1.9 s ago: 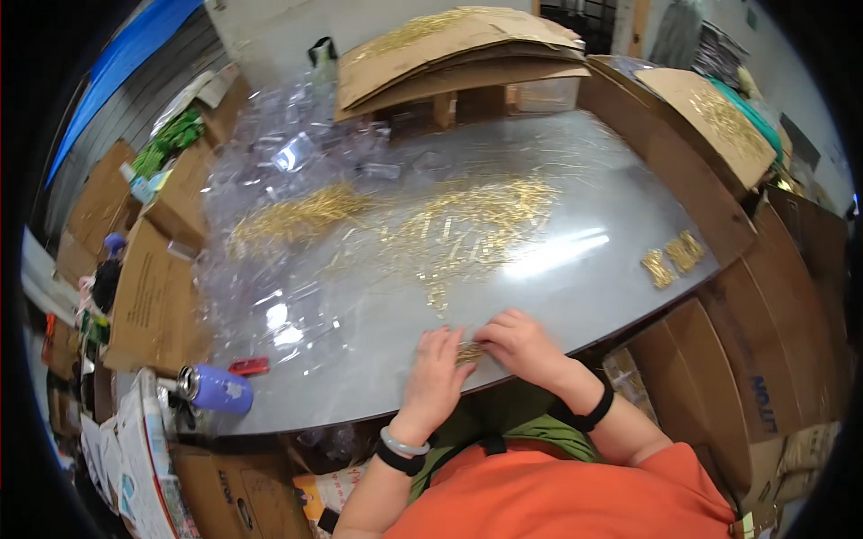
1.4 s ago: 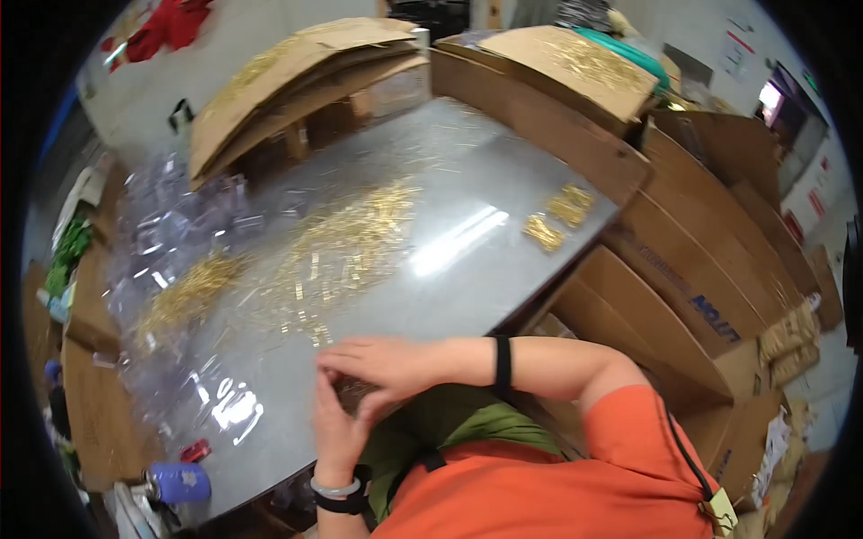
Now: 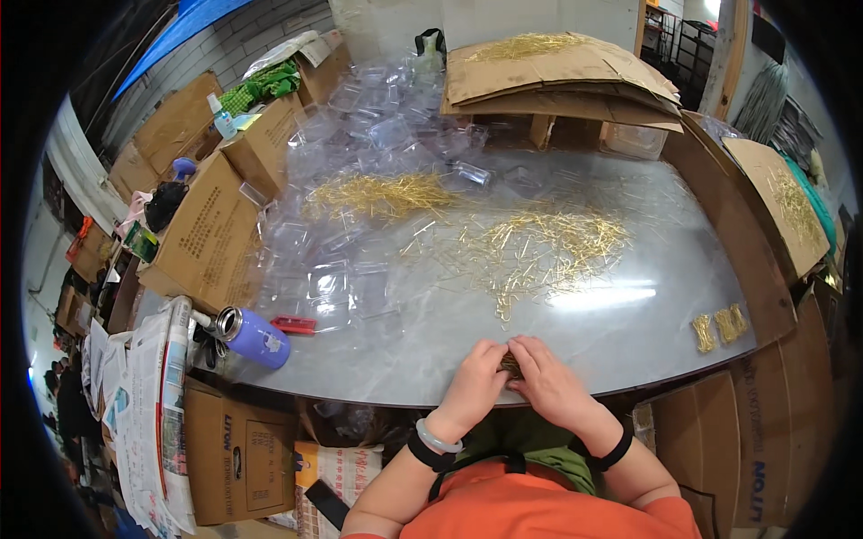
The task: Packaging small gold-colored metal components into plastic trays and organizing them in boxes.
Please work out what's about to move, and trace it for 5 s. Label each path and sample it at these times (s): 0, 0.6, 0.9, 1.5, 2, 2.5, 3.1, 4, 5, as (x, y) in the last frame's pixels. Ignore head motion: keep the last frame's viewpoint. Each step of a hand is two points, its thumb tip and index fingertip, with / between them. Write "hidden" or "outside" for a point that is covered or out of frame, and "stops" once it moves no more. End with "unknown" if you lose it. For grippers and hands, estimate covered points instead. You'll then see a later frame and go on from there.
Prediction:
bunch of gold metal pins: (510, 364) (516, 365) (525, 361) (535, 360) (527, 364) (522, 368) (506, 363) (500, 366) (512, 363)
left hand: (506, 376)/(510, 345) (517, 387)/(515, 341) (515, 378)/(515, 346) (524, 379)/(531, 338) (517, 381)/(520, 333) (509, 382)/(518, 341) (502, 382)/(503, 330) (484, 378)/(479, 373) (507, 380)/(516, 349)
right hand: (511, 387)/(511, 343) (534, 376)/(523, 343) (540, 374)/(534, 343) (536, 374)/(539, 335) (536, 378)/(534, 337) (524, 382)/(525, 343) (522, 376)/(515, 341) (518, 378)/(515, 356) (520, 394)/(524, 351)

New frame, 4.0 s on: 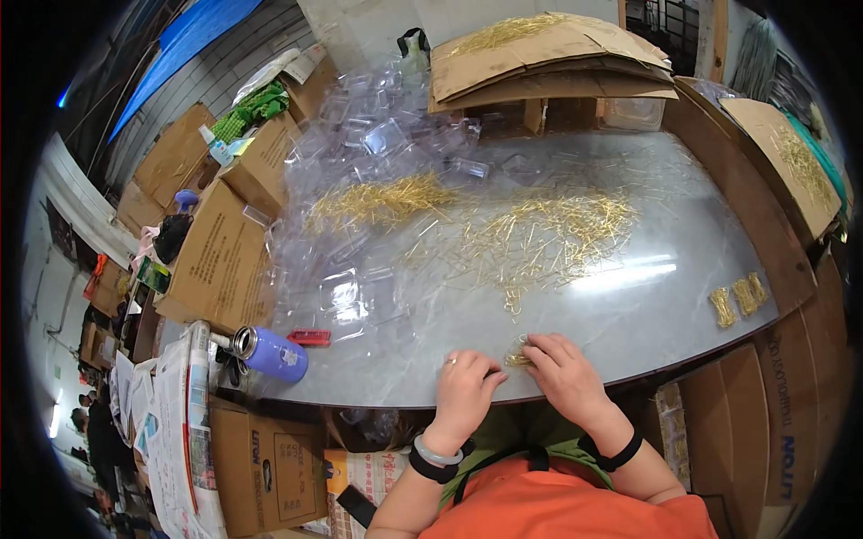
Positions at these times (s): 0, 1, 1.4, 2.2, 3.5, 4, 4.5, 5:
bunch of gold metal pins: (514, 360) (526, 356) (539, 363) (534, 357) stops
left hand: (499, 374)/(493, 368) (522, 373)/(529, 341) (532, 375)/(532, 351) (531, 373)/(523, 345) (529, 373)/(529, 342) (528, 373)/(530, 344) (525, 373)/(527, 339) (526, 372)/(524, 339)
right hand: (533, 371)/(528, 349) (536, 387)/(536, 343) (537, 305)/(513, 291) (542, 310)/(528, 299) (544, 333)/(533, 319) (539, 321)/(542, 312) (549, 310)/(537, 293) (542, 311)/(536, 298)

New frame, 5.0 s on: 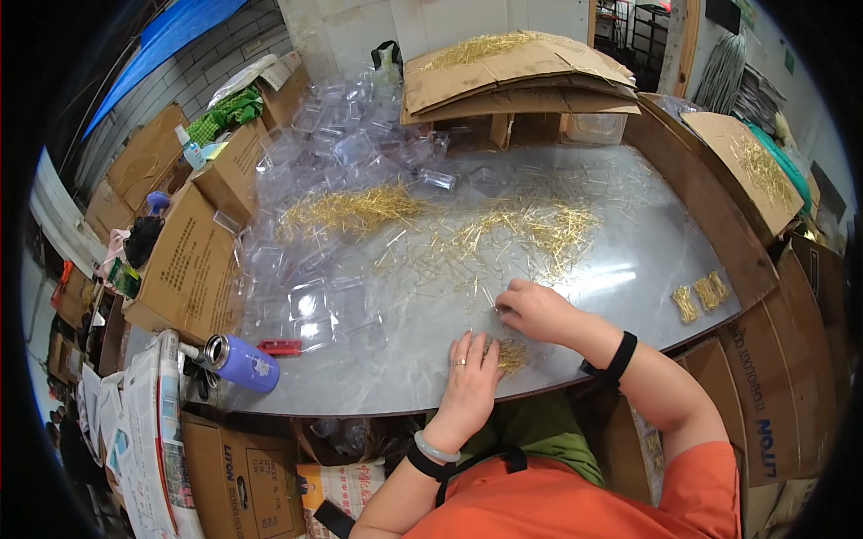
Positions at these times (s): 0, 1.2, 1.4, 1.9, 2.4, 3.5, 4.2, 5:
bunch of gold metal pins: (508, 356) (504, 356) (506, 355) (499, 347) (507, 344) (487, 368) (516, 357) hidden
left hand: (498, 373)/(495, 342) (497, 370)/(493, 344) (495, 368)/(490, 341) (490, 360)/(486, 327) (495, 357)/(493, 328) (488, 382)/(474, 326) (497, 374)/(500, 334) (467, 369)/(469, 336)
right hand: (511, 315)/(504, 303) (525, 336)/(517, 327) (532, 312)/(529, 301) (523, 348)/(520, 339) (516, 318)/(508, 290) (497, 380)/(491, 340) (529, 367)/(537, 320) (482, 369)/(477, 341)

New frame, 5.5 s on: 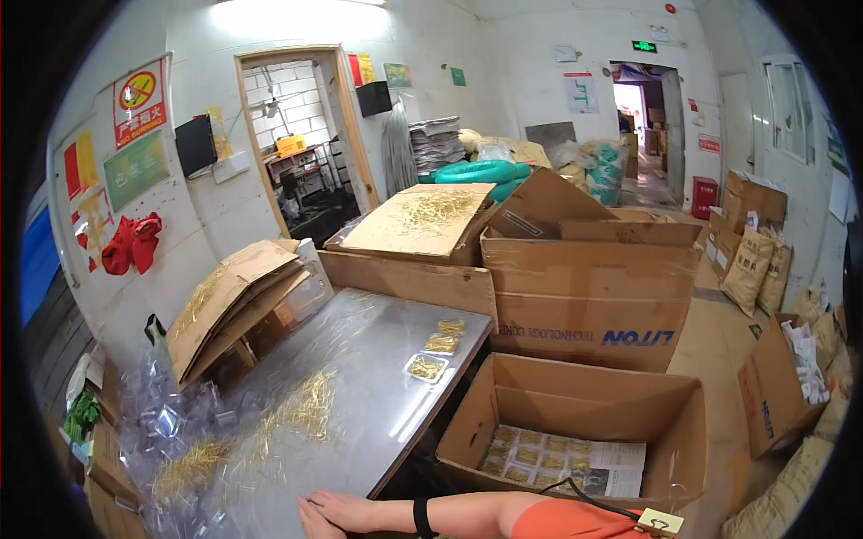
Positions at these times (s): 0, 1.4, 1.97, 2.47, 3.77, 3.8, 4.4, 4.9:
bunch of gold metal pins: hidden (328, 499) outside (325, 519) (331, 507) (330, 507) (322, 518) (321, 517)
small clear plastic tray: hidden outside outside (321, 517) (333, 506) (333, 506) (322, 516) (321, 515)
left hand: (323, 512)/(305, 499) outside outside (327, 528)/(311, 510) (342, 522)/(316, 505) (342, 522)/(315, 505) (347, 526)/(289, 505) (320, 535)/(276, 511)
right hand: (320, 516)/(312, 508) (343, 493)/(324, 486) outside/(350, 538) (338, 514)/(316, 508) (347, 503)/(331, 491) (345, 501)/(329, 490) (341, 531)/(319, 502) (339, 521)/(313, 504)

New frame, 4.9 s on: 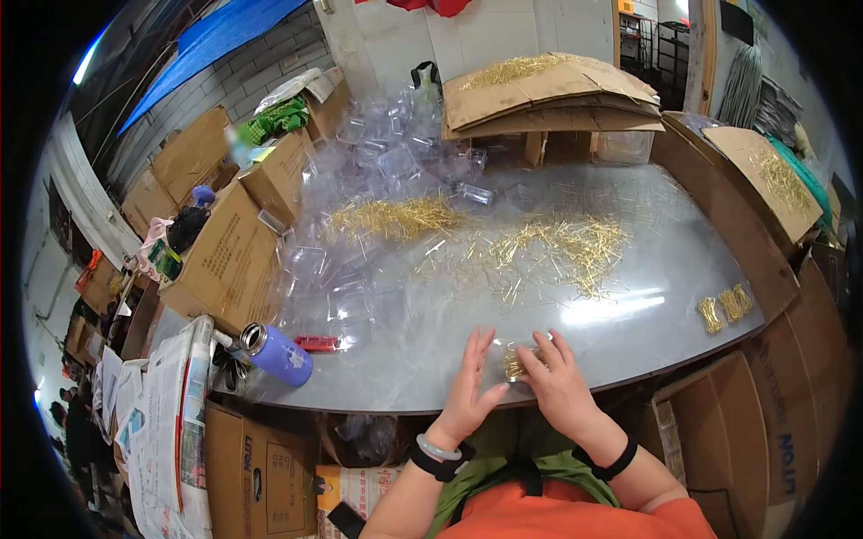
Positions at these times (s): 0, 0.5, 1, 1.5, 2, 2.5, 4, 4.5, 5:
bunch of gold metal pins: (515, 364) (535, 359) (529, 366) (526, 375) (543, 364) (506, 368) (462, 340) stops
small clear plastic tray: (518, 362) (535, 359) (529, 367) (526, 376) (545, 366) (505, 368) (462, 340) stops
left hand: (502, 385)/(476, 326) (527, 377)/(522, 343) (527, 386)/(520, 350) (526, 388)/(524, 355) (535, 382)/(531, 352) (493, 383)/(489, 359) (510, 387)/(505, 369) (519, 386)/(509, 361) (521, 388)/(508, 358)
right hand: (526, 381)/(523, 347) (534, 390)/(545, 340) (547, 364)/(551, 354) (539, 388)/(537, 351) (498, 285)/(501, 261) (537, 352)/(533, 312) (534, 363)/(539, 326) (541, 371)/(540, 346) (541, 369)/(540, 341)

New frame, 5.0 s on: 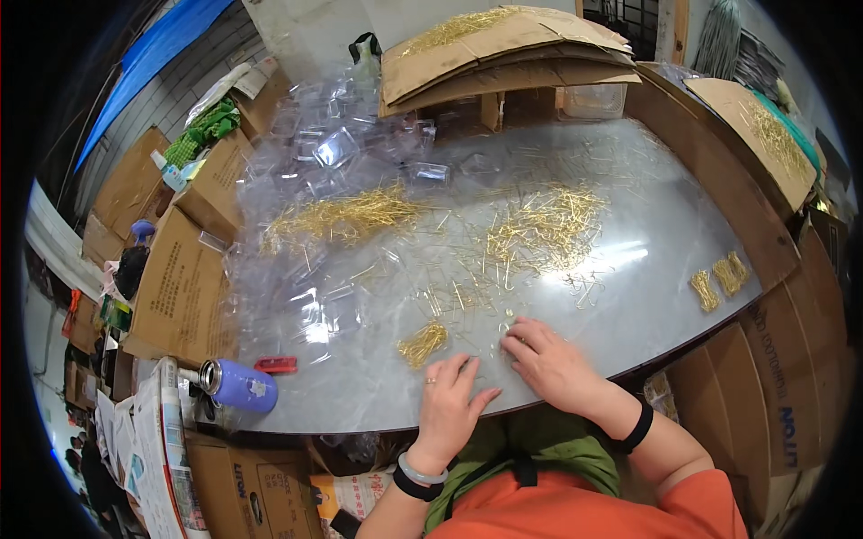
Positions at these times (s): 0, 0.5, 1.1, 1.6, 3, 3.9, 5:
small bunch of gold metal pins: hidden hidden hidden hidden (518, 368) (498, 371) (524, 361)
left hand: (494, 392)/(476, 362) (493, 392)/(475, 361) (494, 390)/(477, 353) (492, 393)/(474, 366) (519, 389)/(507, 335) (486, 391)/(485, 358) (510, 378)/(508, 348)
right hand: (515, 367)/(510, 336) (516, 358)/(512, 329) (511, 377)/(506, 344) (523, 385)/(503, 366) (529, 386)/(516, 335) (516, 378)/(502, 354) (537, 380)/(543, 337)

